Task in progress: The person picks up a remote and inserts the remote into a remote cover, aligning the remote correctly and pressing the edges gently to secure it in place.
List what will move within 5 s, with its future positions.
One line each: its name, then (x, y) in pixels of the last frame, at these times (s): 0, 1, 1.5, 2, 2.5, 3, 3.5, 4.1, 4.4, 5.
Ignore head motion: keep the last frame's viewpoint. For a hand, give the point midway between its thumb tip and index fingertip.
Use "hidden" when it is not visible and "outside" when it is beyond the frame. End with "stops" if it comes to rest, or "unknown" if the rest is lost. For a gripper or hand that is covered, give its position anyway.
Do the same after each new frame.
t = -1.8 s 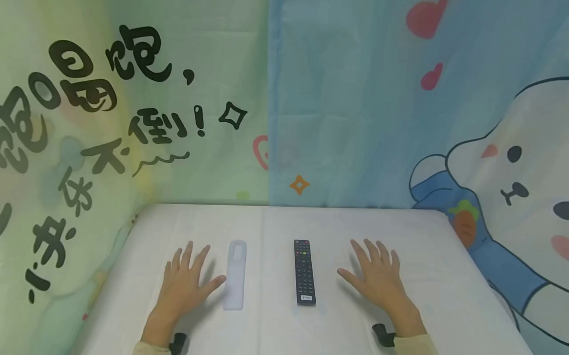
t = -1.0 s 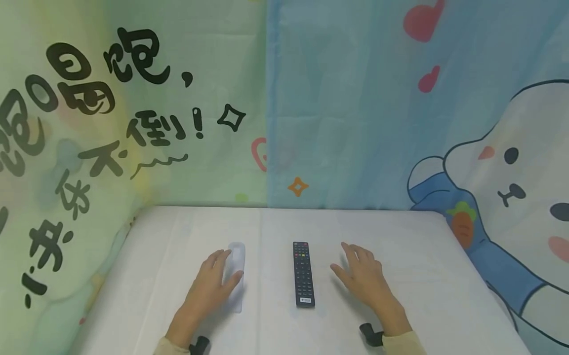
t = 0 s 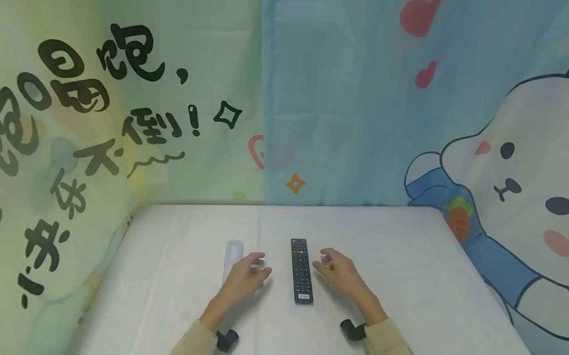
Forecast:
black remote control: (301, 271) (301, 271) (299, 268) (293, 262) (279, 263) (279, 260) (281, 256) (284, 250) (279, 256) (280, 261)
left hand: (288, 255) (311, 262) (311, 261) (303, 257) (290, 258) (290, 254) (288, 257) (290, 257) (289, 253) (294, 255)
right hand: (334, 252) (324, 258) (322, 258) (316, 251) (303, 253) stops

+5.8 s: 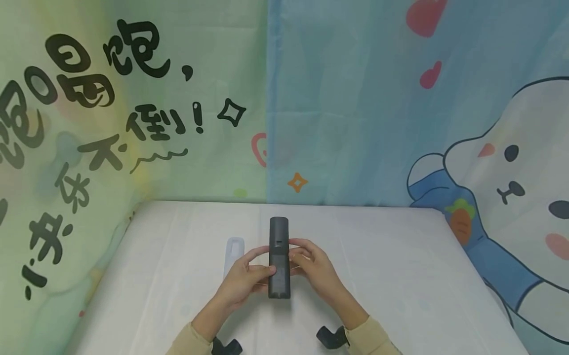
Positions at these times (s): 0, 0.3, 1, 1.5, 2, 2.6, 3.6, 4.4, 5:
black remote control: (279, 257) (279, 260) (275, 261) (271, 246) (260, 226) (252, 221) (243, 226) (250, 226) (267, 229)
translucent remote cover: (231, 260) (231, 260) (231, 260) (231, 260) (231, 260) (231, 260) (218, 264) (226, 275) (246, 289)
left hand: (292, 252) (292, 254) (288, 255) (267, 256) (244, 249) (244, 244) (248, 241) (257, 246) (276, 251)
right hand: (306, 242) (302, 244) (296, 246) (293, 232) (283, 216) (275, 211) (265, 215) (272, 214) (288, 217)

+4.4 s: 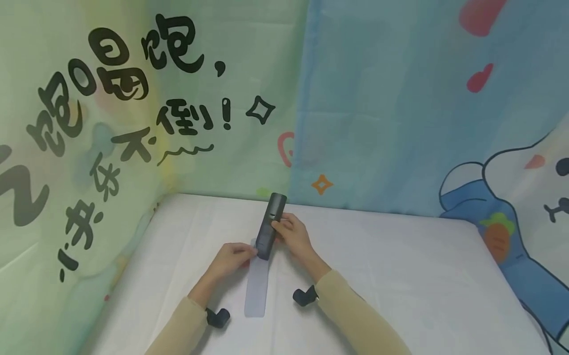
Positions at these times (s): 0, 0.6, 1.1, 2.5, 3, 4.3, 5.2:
black remote control: (270, 226) (289, 231) (301, 240) (292, 232) (291, 231) (292, 238) (289, 237)
translucent remote cover: (258, 279) (290, 304) (316, 326) (325, 328) (321, 325) (311, 333) (300, 334)
left hand: (277, 247) (297, 254) (312, 264) (309, 258) (309, 256) (308, 262) (306, 263)
right hand: (294, 216) (311, 219) (323, 228) (325, 258) (319, 262) (314, 271) (313, 272)

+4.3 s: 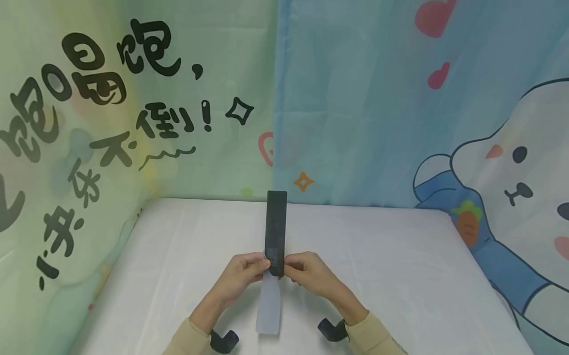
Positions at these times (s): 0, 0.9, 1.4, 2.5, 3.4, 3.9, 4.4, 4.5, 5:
black remote control: (276, 234) (273, 233) (271, 226) (285, 238) (282, 244) (283, 243) (281, 237) (274, 233) (271, 233)
right hand: (298, 264) (297, 265) (304, 263) (303, 233) (301, 241) (301, 238) (302, 238) (304, 242) (302, 256)

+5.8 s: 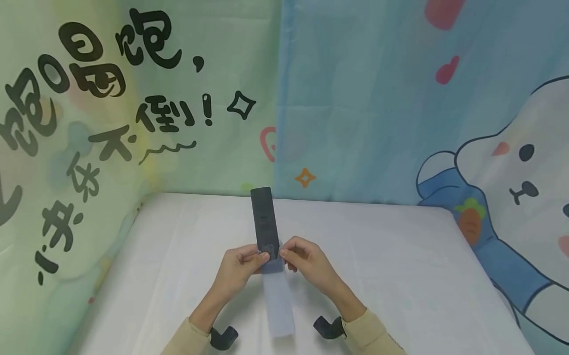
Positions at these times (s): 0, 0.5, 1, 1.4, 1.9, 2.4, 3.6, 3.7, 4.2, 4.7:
black remote control: (267, 231) (280, 235) (289, 236) (286, 239) (289, 239) (287, 238) (276, 233) (277, 232) (273, 228) (284, 238)
left hand: (290, 247) (297, 251) (296, 255) (294, 255) (295, 249) (301, 253) (300, 250) (299, 250) (298, 244) (305, 254)
right hand: (300, 249) (304, 224) (310, 222) (306, 225) (308, 226) (308, 225) (308, 241) (307, 239) (305, 241) (309, 204)

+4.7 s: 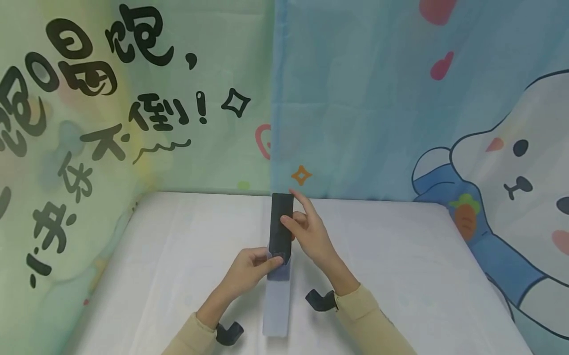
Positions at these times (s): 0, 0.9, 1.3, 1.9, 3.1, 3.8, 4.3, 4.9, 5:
black remote control: (280, 237) (283, 244) (282, 242) (281, 243) (270, 240) (268, 239) (279, 250) (283, 246) (284, 246)
left hand: (301, 252) (292, 250) (292, 243) (295, 236) (293, 233) (291, 234) (299, 244) (291, 250) (291, 248)
right hand: (305, 202) (304, 207) (307, 206) (304, 208) (303, 249) (301, 246) (302, 212) (308, 209) (307, 210)

